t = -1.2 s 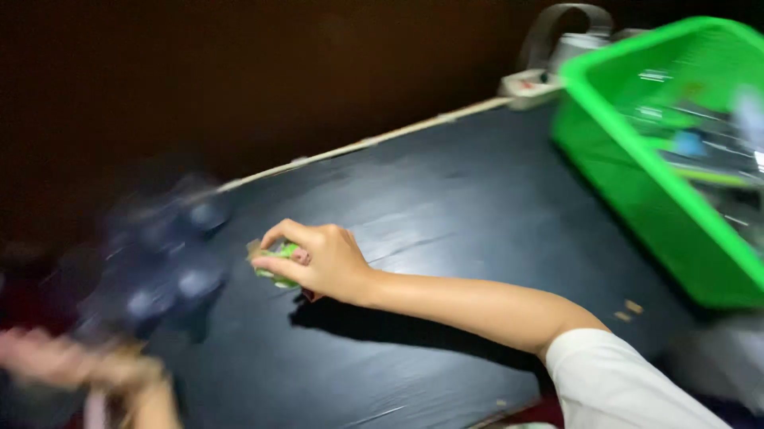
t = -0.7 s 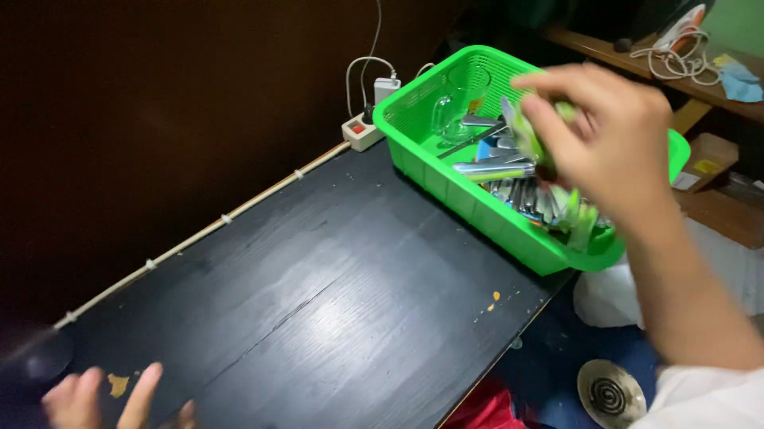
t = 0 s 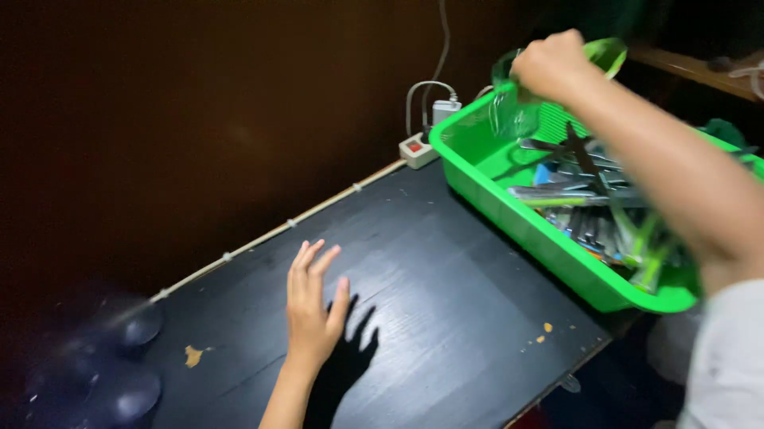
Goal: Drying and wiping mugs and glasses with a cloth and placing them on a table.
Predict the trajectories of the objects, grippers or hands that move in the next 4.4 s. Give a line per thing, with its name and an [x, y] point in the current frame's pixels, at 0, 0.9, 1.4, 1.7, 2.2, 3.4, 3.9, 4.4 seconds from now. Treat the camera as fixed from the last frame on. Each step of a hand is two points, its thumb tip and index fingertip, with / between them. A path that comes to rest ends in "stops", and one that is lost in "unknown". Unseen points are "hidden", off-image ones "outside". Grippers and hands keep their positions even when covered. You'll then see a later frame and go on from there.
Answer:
green and red patterned cloth: [597, 60] [255, 305] [287, 288] [281, 326] [309, 327] [298, 305] [335, 271] [336, 290]
clear glass mug with red and yellow logo: [513, 105] [262, 339] [306, 335] [293, 344] [282, 342] [309, 355] [324, 310] [315, 320]
left hand: [345, 279]/[334, 249] [222, 331]/[252, 298] [262, 320]/[281, 289] [250, 327]/[262, 296] [228, 363]/[212, 322] [275, 320]/[290, 291] [288, 325]/[308, 284] [294, 311]/[311, 285]
right hand: [522, 96]/[526, 79] [247, 346]/[218, 316] [289, 307]/[277, 269] [284, 328]/[277, 284] [317, 320]/[292, 317] [299, 328]/[278, 292] [329, 240]/[324, 270] [321, 260]/[327, 278]

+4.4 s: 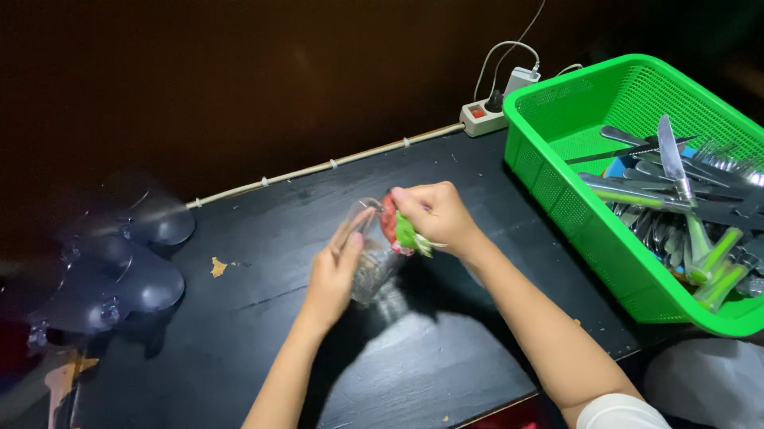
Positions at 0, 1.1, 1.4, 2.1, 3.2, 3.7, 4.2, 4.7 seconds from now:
green and red patterned cloth: [402, 226] [376, 259] [368, 258] [391, 217] [325, 238] [315, 239] [357, 259] [347, 270]
clear glass mug with red and yellow logo: [370, 253] [332, 227] [343, 221] [344, 245] [333, 240] [326, 242] [265, 240] [315, 232]
left hand: [356, 237]/[372, 218] [352, 254]/[311, 231] [359, 249]/[331, 224] [349, 260]/[318, 198] [326, 231]/[326, 225] [312, 228]/[314, 221] [240, 238]/[242, 225] [332, 240]/[269, 210]
right hand: [396, 193]/[393, 213] [389, 232]/[361, 227] [389, 234]/[366, 226] [372, 240]/[378, 220] [331, 304]/[324, 241] [321, 316]/[314, 234] [338, 265]/[336, 248] [340, 274]/[334, 224]

